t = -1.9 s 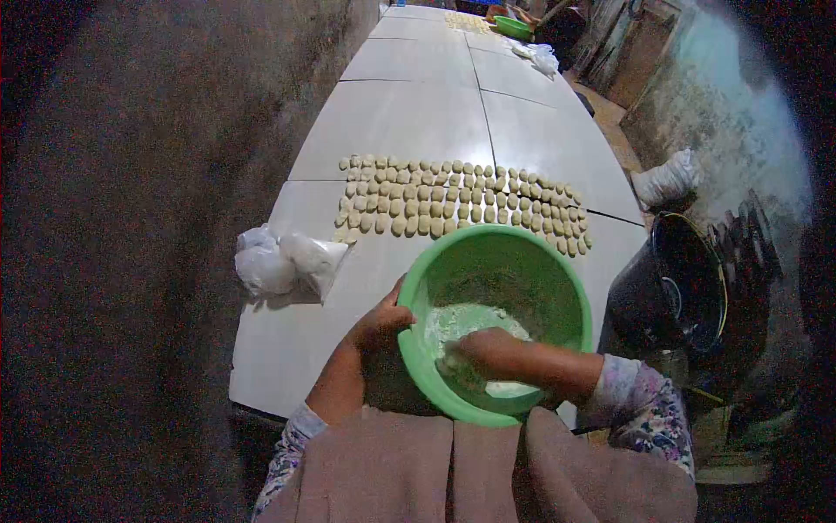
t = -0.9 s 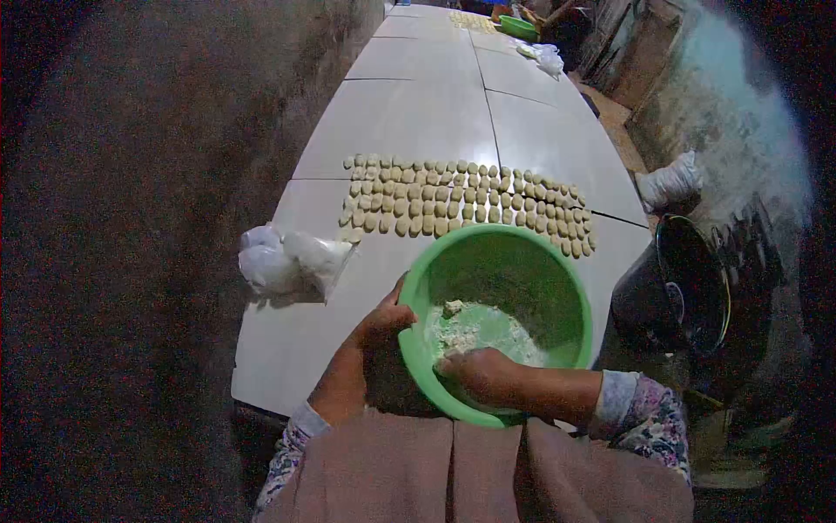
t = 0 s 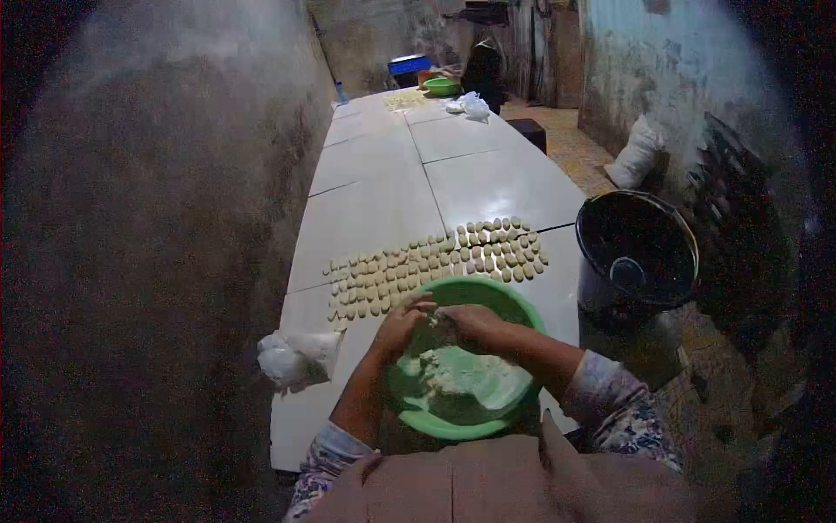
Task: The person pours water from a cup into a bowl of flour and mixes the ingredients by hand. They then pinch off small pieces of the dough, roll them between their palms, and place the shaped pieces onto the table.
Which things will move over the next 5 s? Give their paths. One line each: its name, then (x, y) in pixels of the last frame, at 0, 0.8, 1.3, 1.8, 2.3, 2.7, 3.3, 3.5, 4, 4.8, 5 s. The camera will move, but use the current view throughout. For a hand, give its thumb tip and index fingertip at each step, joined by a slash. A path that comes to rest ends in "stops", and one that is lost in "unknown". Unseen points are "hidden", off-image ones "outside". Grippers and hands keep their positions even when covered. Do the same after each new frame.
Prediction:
small piece of pale dough: (438, 319) (432, 336) (437, 329) (440, 329) (439, 329) (436, 331) stops
left hand: (423, 315)/(429, 295) (441, 342)/(443, 328) (428, 332)/(431, 335) (430, 328)/(435, 341) (432, 341)/(440, 339) (427, 328)/(431, 344) (430, 336)/(438, 344) (432, 333)/(436, 343) (430, 331)/(439, 343) stops
right hand: (454, 333)/(439, 324) (438, 337)/(431, 327) (437, 314)/(435, 306) (453, 319)/(449, 309) (443, 321)/(441, 315) (447, 329)/(443, 314) (443, 330)/(439, 319) (448, 340)/(434, 330) (439, 337)/(432, 331) stops

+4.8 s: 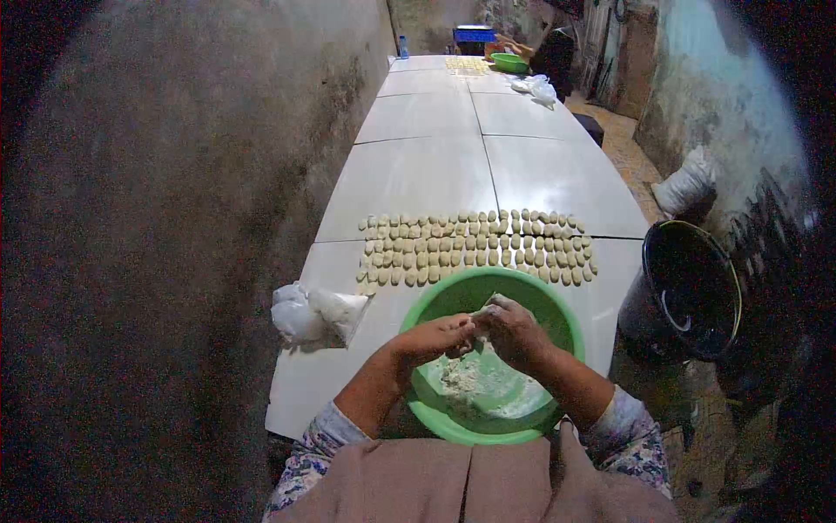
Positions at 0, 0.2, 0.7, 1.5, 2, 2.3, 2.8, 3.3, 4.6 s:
small piece of pale dough: (478, 329) (481, 332) (481, 335) hidden hidden hidden hidden hidden (493, 367)
left hand: (477, 324)/(483, 335) (474, 324)/(480, 337) (477, 322)/(476, 339) (456, 295)/(460, 310) (452, 298)/(447, 282) (462, 311)/(491, 288) (462, 301)/(502, 284) (448, 307)/(498, 281) (495, 362)/(501, 361)
right hand: (486, 331)/(479, 318) (488, 327)/(483, 319) (488, 331)/(483, 323) (499, 331)/(490, 321) (495, 330)/(492, 319) (467, 350)/(478, 295) (515, 307)/(501, 283) (513, 289)/(492, 276) (512, 368)/(508, 355)

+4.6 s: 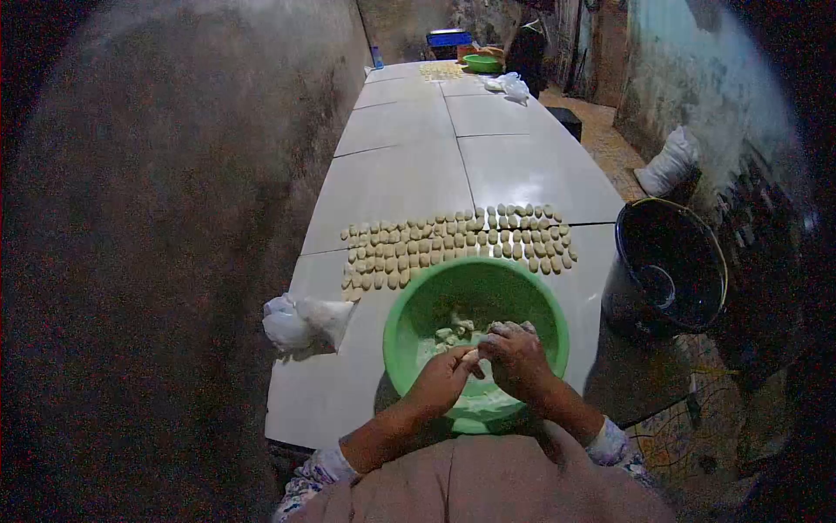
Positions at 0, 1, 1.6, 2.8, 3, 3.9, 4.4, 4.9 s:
small piece of pale dough: (472, 356) (468, 360) (459, 351) hidden hidden hidden (478, 332) hidden
left hand: (473, 350)/(481, 350) (464, 347)/(473, 365) (456, 347)/(463, 340) (451, 308)/(457, 289) (443, 301)/(471, 278) (414, 287)/(466, 274) (452, 296)/(492, 296) (423, 298)/(460, 292)
right hand: (491, 355)/(485, 343) (499, 336)/(499, 332) (497, 350)/(498, 343) (453, 323)/(451, 281) (465, 312)/(469, 269) (446, 292)/(458, 267) (491, 258)/(494, 221) (472, 325)/(465, 318)

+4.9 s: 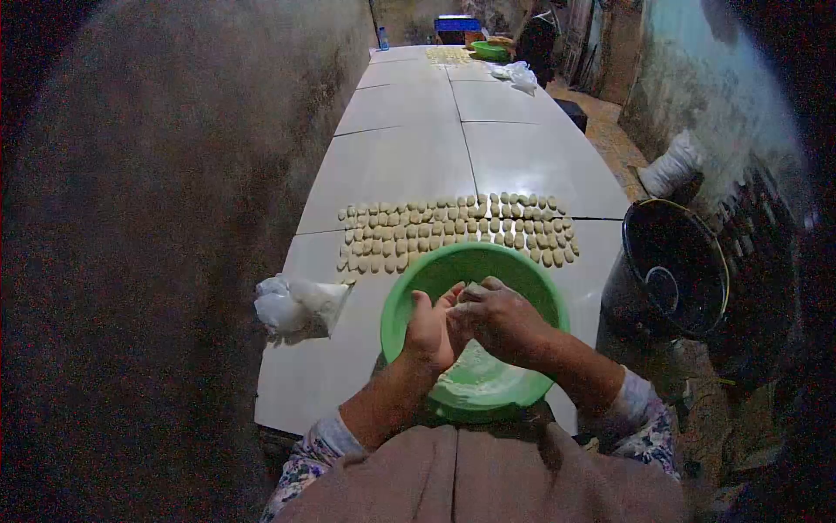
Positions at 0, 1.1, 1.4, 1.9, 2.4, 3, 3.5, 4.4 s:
left hand: (423, 285)/(462, 281) (403, 296)/(427, 292) (421, 308)/(472, 307) (435, 301)/(485, 300) (428, 300)/(474, 289) (406, 301)/(473, 291) (425, 302)/(470, 300) (400, 302)/(470, 297)
right hand: (475, 317)/(467, 310) (486, 327)/(481, 319) (452, 341)/(450, 329) (466, 352)/(460, 336) (471, 353)/(463, 336) (471, 356)/(452, 343) (462, 367)/(451, 352) (469, 361)/(453, 340)

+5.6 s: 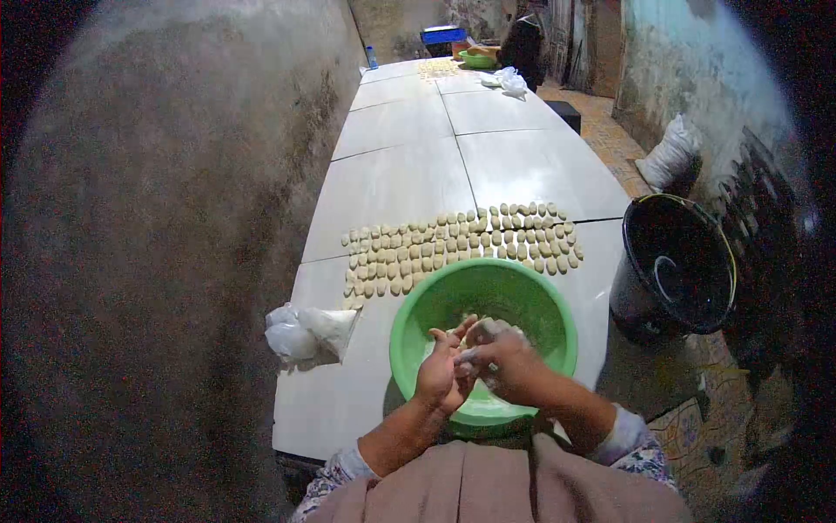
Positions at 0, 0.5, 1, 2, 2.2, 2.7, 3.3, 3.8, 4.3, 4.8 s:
small piece of pale dough: (462, 367) hidden hidden hidden hidden hidden hidden (467, 351) (466, 348) (502, 350)
left hand: (438, 323)/(478, 318) (456, 313)/(482, 288) (461, 331)/(468, 272) (424, 307)/(479, 282) (463, 340)/(482, 292) (446, 314)/(499, 301) (445, 312)/(460, 343) (460, 318)/(490, 310) (450, 319)/(476, 330) (451, 353)/(469, 306)
right hand: (474, 363)/(462, 347) (465, 329)/(469, 278) (448, 342)/(452, 280) (469, 305)/(459, 289) (450, 335)/(459, 301) (469, 326)/(470, 278) (534, 287)/(502, 290) (485, 372)/(476, 349) (505, 354)/(508, 333) (498, 346)/(497, 340)

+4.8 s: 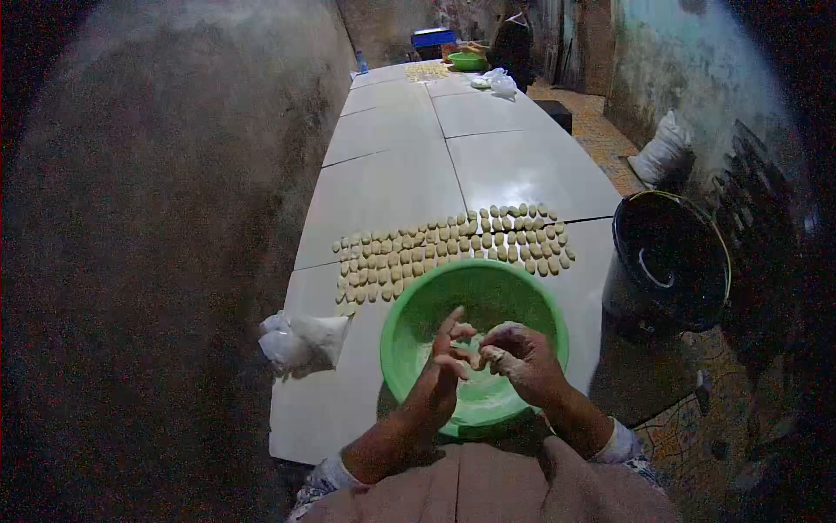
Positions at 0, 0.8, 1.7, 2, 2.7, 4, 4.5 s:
small piece of pale dough: (490, 354) (479, 362) (476, 370) (477, 366) (479, 376) (331, 267) (328, 261)
left hand: (436, 359)/(456, 312) (477, 357)/(482, 378) (476, 372)/(472, 387) (474, 370)/(469, 384) (470, 362)/(469, 387) (324, 274)/(323, 270) (322, 253)/(327, 250)
right hand: (486, 351)/(485, 345) (475, 357)/(476, 363) (478, 358)/(479, 366) (487, 349)/(483, 356) (473, 372)/(480, 371) (484, 385)/(484, 365) (484, 383)/(484, 366)

